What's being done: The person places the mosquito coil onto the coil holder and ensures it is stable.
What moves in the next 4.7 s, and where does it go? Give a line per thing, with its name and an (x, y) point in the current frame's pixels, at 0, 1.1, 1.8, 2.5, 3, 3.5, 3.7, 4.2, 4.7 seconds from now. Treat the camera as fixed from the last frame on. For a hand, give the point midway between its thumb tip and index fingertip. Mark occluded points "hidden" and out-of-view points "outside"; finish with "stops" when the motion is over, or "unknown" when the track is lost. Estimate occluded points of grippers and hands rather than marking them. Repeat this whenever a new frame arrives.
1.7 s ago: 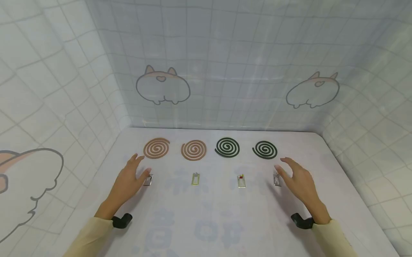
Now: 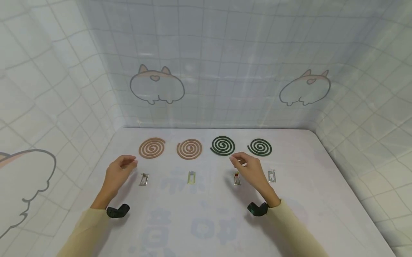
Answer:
left hand: (128, 160) (123, 153) (123, 151) (127, 149) (127, 147) (127, 145) (128, 146) (130, 146) (131, 149)
right hand: (225, 159) (184, 153) (164, 152) (150, 152) (148, 150) (153, 150) (154, 150) (154, 150) (150, 148)

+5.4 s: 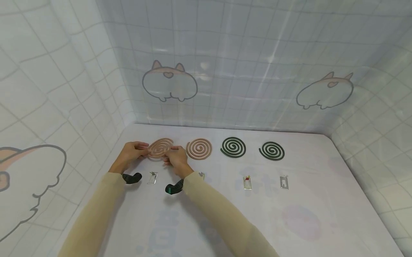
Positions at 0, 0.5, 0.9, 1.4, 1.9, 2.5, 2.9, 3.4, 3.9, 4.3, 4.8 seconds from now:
brown mosquito coil: (160, 148) (159, 145) (158, 146) (155, 148) (154, 149) (155, 152) (154, 153) (154, 156) (154, 160) (155, 162) (155, 165)
left hand: (142, 149) (141, 147) (138, 146) (136, 149) (135, 151) (134, 153) (135, 155) (135, 157) (135, 161) (135, 164) (136, 166)
right hand: (160, 150) (160, 148) (159, 147) (155, 148) (155, 150) (153, 153) (153, 155) (153, 157) (154, 161) (154, 164) (155, 167)

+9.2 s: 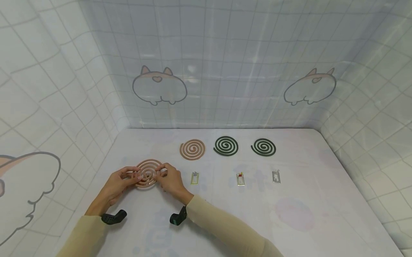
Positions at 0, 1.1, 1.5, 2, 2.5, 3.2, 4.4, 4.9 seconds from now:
left hand: (133, 175) (134, 175) (133, 175) (133, 175) (130, 175) (128, 175) (124, 168) (130, 162)
right hand: (147, 175) (143, 175) (140, 177) (142, 176) (144, 175) (148, 173) (152, 167) (158, 162)

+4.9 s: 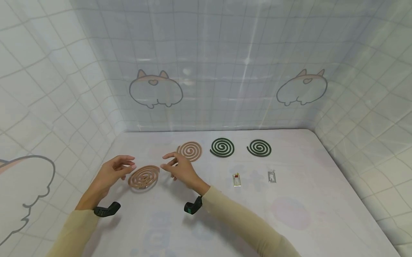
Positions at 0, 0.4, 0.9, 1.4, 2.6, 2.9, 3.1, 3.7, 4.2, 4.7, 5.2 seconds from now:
left hand: (126, 164) (134, 160) (145, 157) (157, 154) (173, 150) (174, 149) (174, 149) (174, 149) (172, 149) (172, 145) (177, 148)
right hand: (154, 163) (161, 159) (170, 153) (182, 149) (193, 147) (193, 147) (193, 147) (193, 148) (193, 151) (191, 146) (192, 147)

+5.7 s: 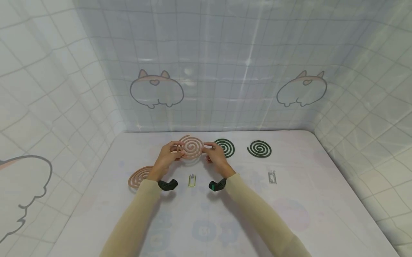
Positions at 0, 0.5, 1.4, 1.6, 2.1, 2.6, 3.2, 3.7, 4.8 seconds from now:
brown mosquito coil: (191, 147) (192, 148) (191, 148) (191, 149) (190, 151) (191, 153) (192, 155) (192, 160) (191, 166)
left hand: (178, 148) (177, 149) (176, 149) (176, 149) (175, 151) (175, 153) (176, 156) (176, 161) (176, 167)
right hand: (196, 146) (196, 145) (195, 149) (195, 150) (194, 151) (195, 154) (195, 158) (195, 162) (195, 169)

